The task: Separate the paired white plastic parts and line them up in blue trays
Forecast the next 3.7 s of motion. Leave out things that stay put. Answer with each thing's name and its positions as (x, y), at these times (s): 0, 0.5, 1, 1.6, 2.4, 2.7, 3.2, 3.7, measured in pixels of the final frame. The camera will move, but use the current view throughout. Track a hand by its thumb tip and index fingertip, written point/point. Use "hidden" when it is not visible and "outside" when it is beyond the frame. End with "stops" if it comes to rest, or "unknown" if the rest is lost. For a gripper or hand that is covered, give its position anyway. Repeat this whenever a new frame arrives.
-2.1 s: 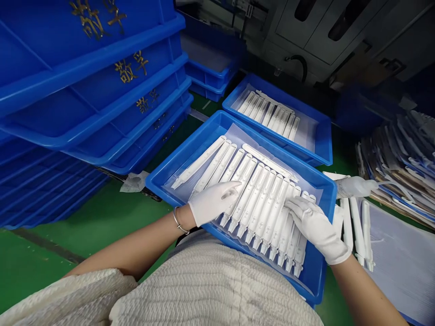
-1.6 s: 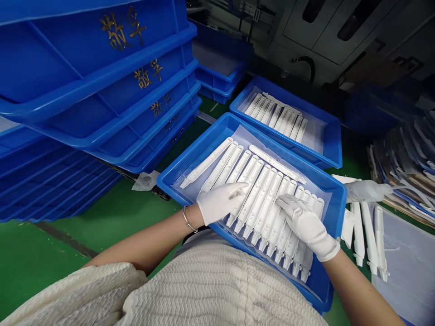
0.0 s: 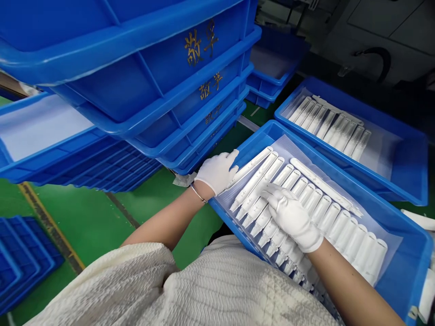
left hand: (237, 166)/(236, 151) (238, 168)/(240, 155) (240, 181)/(244, 184) (239, 184)/(248, 182) (255, 200)/(259, 202) (260, 211)/(266, 214) (275, 220)/(277, 226) (293, 240)/(293, 248)
right hand: (270, 203)/(259, 194) (256, 201)/(247, 190) (256, 198)/(246, 189) (293, 227)/(286, 213) (352, 264)/(353, 246) (373, 283)/(373, 262) (392, 298)/(388, 279) (416, 301)/(402, 283)

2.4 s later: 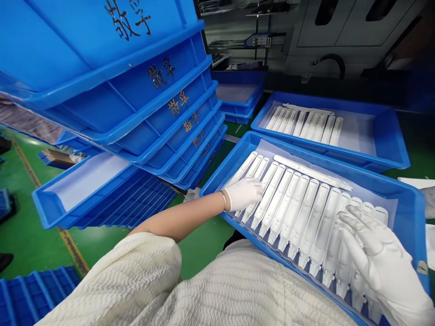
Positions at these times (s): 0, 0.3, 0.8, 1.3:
left hand: (252, 199)/(256, 201) (259, 210)/(265, 211) (274, 214)/(277, 219) (295, 229)/(298, 238)
right hand: (343, 233)/(338, 216) (364, 245)/(360, 226) (389, 257)/(384, 241) (414, 256)/(402, 243)

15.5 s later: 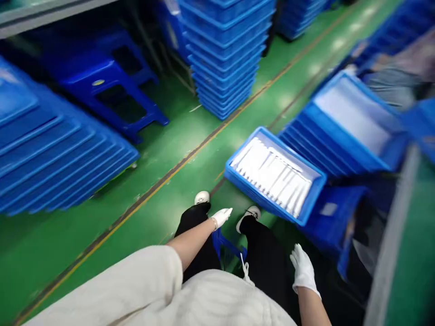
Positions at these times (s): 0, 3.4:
right hand: (298, 242)/(294, 242) outside

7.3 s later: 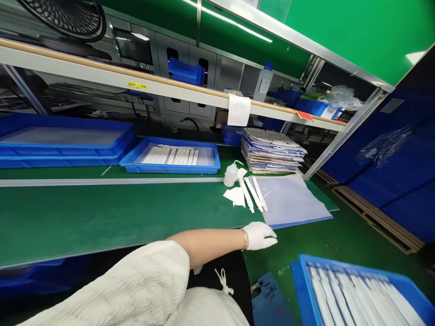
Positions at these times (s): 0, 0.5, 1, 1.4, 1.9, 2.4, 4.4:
blue tray of white parts: hidden hidden (159, 222) (131, 229) (129, 216) (133, 209) (133, 209)
pair of long white plastic parts: hidden hidden (184, 228) (184, 228) (184, 228) (189, 221) (179, 178)

